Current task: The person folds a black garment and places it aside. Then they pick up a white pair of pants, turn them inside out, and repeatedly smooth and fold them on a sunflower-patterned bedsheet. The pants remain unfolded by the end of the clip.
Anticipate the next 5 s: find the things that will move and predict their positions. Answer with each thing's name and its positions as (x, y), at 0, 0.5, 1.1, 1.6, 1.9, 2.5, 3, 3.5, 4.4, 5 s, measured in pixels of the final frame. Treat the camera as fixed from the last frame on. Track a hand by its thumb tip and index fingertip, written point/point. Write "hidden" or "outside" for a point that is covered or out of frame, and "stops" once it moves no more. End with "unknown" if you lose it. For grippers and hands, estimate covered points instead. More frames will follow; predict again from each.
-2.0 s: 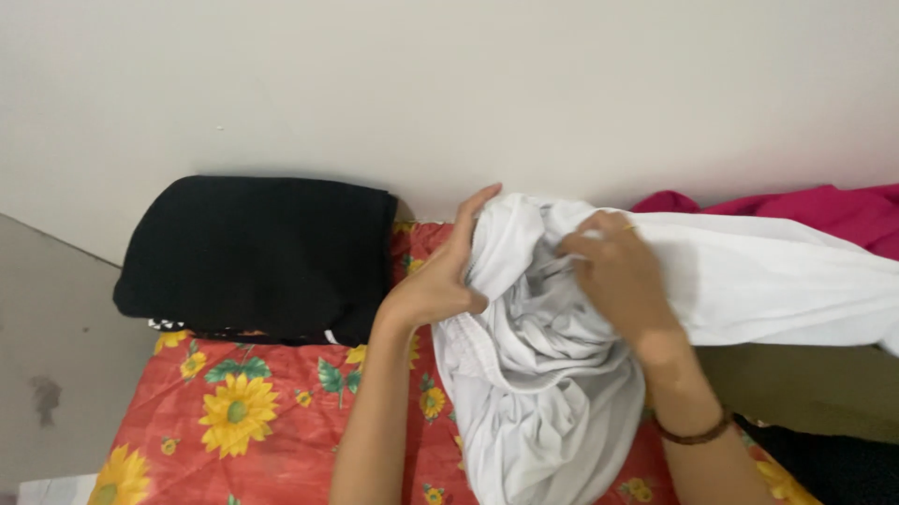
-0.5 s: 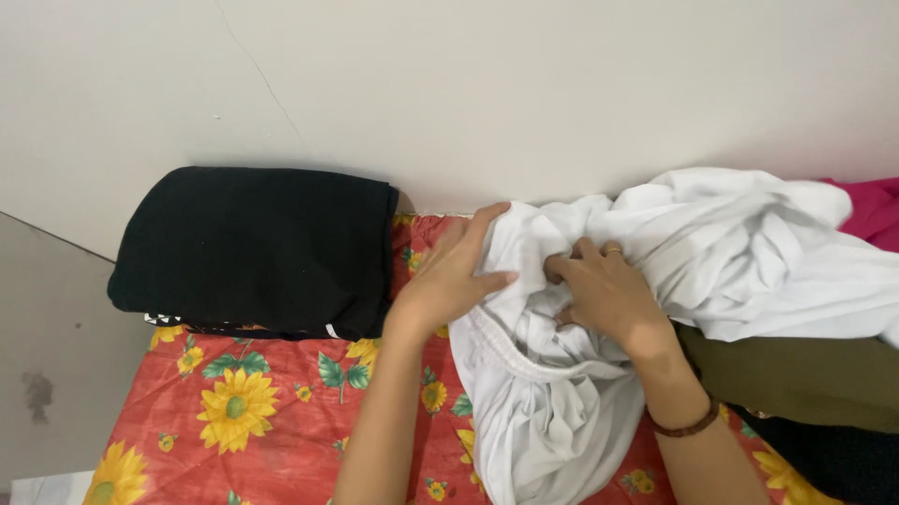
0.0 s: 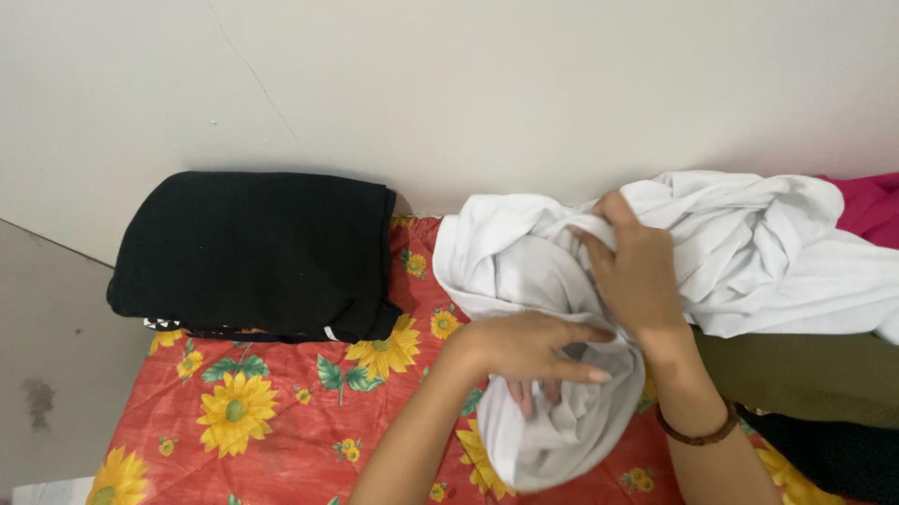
white pants: (583, 281) (606, 265) (621, 257) (595, 267) (598, 252) (645, 252) (647, 281) (630, 263) (629, 281) (623, 250)
left hand: (610, 379)/(612, 352) (568, 287)/(537, 265) (447, 225)/(445, 179) (518, 232)/(485, 151) (530, 251)/(504, 212) (519, 290)/(537, 280) (475, 251)/(521, 208) (589, 351)/(548, 274) (495, 252)/(499, 237) (551, 285)/(519, 149)
right hand: (569, 230)/(590, 223) (621, 213)/(647, 221) (807, 192)/(828, 211) (563, 338)/(588, 222) (571, 262)/(587, 237) (772, 195)/(785, 193) (730, 223)/(725, 196) (685, 232)/(726, 163) (838, 219)/(851, 176) (541, 361)/(567, 281)

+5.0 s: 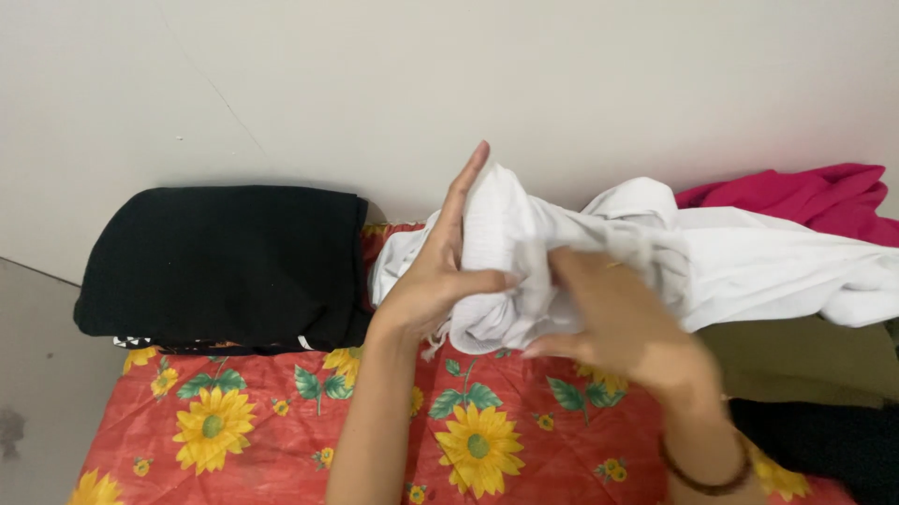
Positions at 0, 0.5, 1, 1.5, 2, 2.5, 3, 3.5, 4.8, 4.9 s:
white pants: (590, 245) (556, 256) (589, 250) (632, 274) (598, 282) (615, 271) (586, 277) (573, 282) stops
left hand: (520, 283)/(484, 152) (531, 317)/(479, 249) (453, 268)/(455, 191) (403, 234)/(407, 244) (455, 218)/(465, 223) (500, 298)/(492, 196) (433, 246)/(451, 184) (460, 266)/(485, 202) (430, 261)/(436, 221) (436, 261)/(442, 225)
right hand: (518, 359)/(542, 279) (551, 256)/(560, 218) (658, 206)/(685, 201) (842, 203)/(857, 198) (699, 237)/(676, 224) (524, 278)/(516, 263) (466, 295)/(468, 301) (453, 297)/(450, 290) (575, 233)/(590, 215) (584, 227)/(600, 219)

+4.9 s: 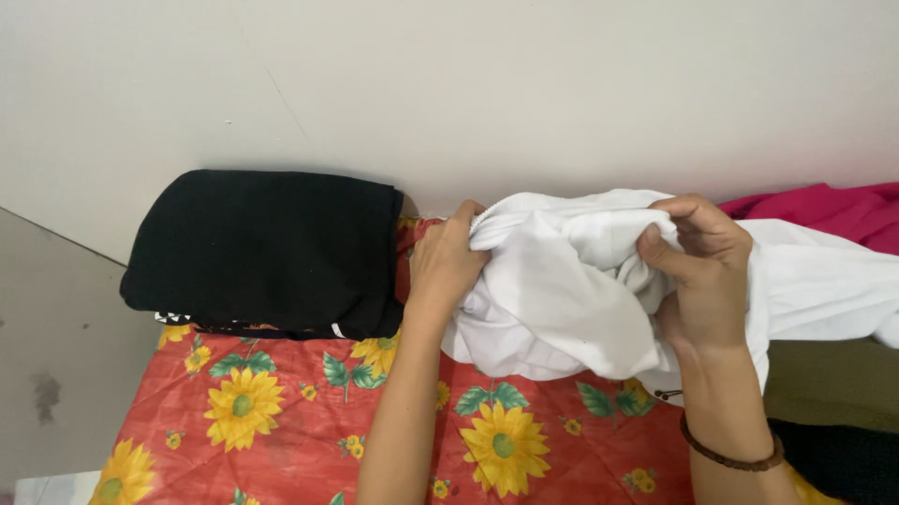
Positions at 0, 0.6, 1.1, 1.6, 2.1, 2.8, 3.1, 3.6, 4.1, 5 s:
white pants: (611, 288) (617, 299) (639, 287) (653, 278) (650, 286) (650, 287) (651, 286) (644, 278) (677, 281) (627, 294)
left hand: (474, 254)/(482, 219) (523, 283)/(513, 253) (473, 297)/(526, 226) (480, 293)/(540, 279) (482, 311)/(541, 231) (519, 270)/(534, 212) (540, 342)/(537, 202) (485, 299)/(522, 211) (544, 257)/(549, 221) (547, 311)/(556, 229)
right hand: (634, 228)/(651, 221) (584, 244)/(614, 216) (702, 199)/(728, 204) (553, 292)/(557, 304) (552, 294)/(533, 278) (539, 307)/(528, 284) (544, 294)/(535, 280) (724, 233)/(737, 236) (563, 285)/(554, 284) (623, 237)/(631, 252)

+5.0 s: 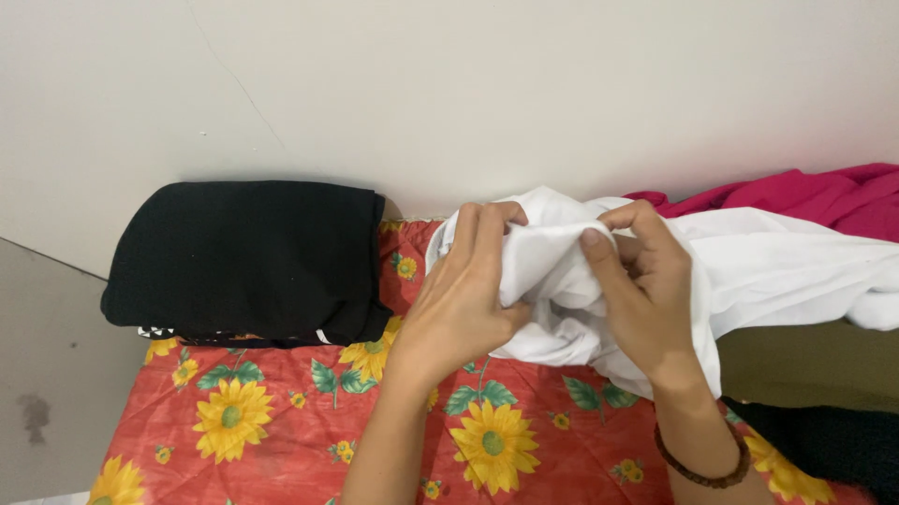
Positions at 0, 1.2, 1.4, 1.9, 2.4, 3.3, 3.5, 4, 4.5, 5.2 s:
white pants: (597, 288) (628, 279) (632, 279) (623, 280) (624, 279) (598, 279) (593, 278) (592, 259) (580, 279) (595, 279)
left hand: (520, 309)/(524, 227) (511, 219)/(508, 207) (495, 215)/(493, 204) (472, 224)/(464, 223) (534, 283)/(528, 274) (510, 248)/(512, 240) (508, 232)/(511, 240) (489, 299)/(497, 318) (492, 267)/(485, 266) (482, 299)/(486, 215)
right hand: (590, 231)/(599, 246) (499, 327)/(516, 333) (537, 303)/(539, 311) (533, 305)/(517, 287) (545, 310)/(539, 294) (618, 264)/(682, 343) (614, 304)/(594, 324) (552, 262)/(577, 290) (576, 292)/(574, 255) (626, 285)/(622, 246)

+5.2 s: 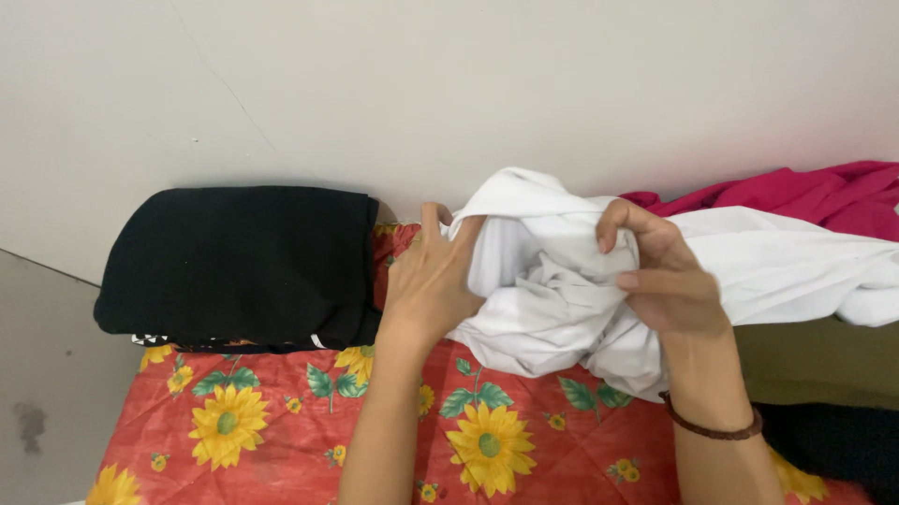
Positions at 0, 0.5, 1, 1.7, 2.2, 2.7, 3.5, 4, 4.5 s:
white pants: (590, 281) (595, 287) (588, 288) (599, 289) (607, 282) (596, 296) (654, 281) (675, 288) (686, 289)
left hand: (479, 302)/(482, 218) (550, 311)/(559, 247) (534, 270)/(549, 251) (563, 308)/(551, 221) (532, 265)/(550, 249) (561, 270)/(552, 254) (612, 279)/(617, 276) (663, 244)/(634, 264) (704, 198)/(699, 201)
right hand: (621, 287)/(616, 248) (581, 255)/(614, 225) (568, 230)/(588, 186) (599, 241)/(615, 238) (628, 224)/(636, 217) (570, 263)/(601, 260) (763, 189)/(780, 227) (729, 210)/(791, 206) (819, 212)/(808, 246)

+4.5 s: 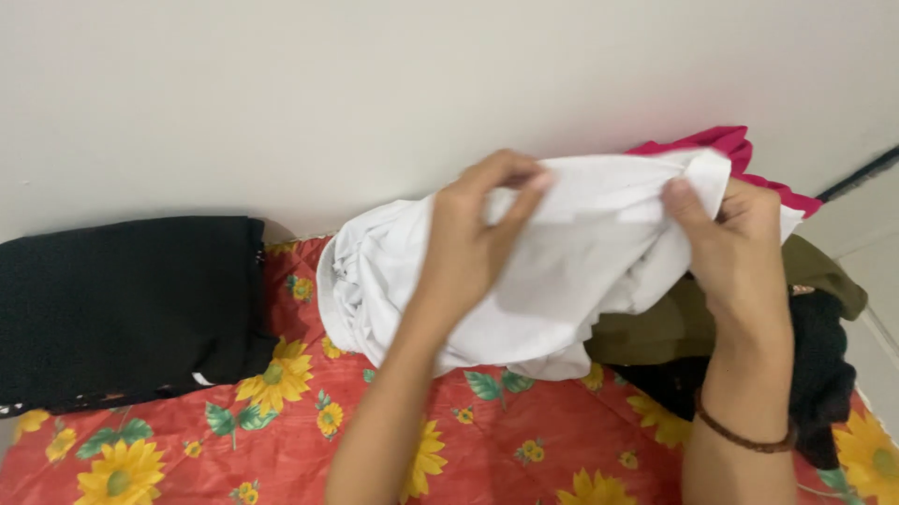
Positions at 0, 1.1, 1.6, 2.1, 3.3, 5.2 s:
white pants: (562, 267) (530, 268) (511, 228) (535, 269) (566, 273) (545, 232)
left hand: (549, 180)/(548, 183) (347, 260)/(350, 212) (202, 237)/(104, 162) (310, 295)/(312, 235) (269, 276)/(266, 228) (347, 182)/(348, 151)
right hand: (673, 181)/(667, 214) (539, 262)/(531, 227) unknown

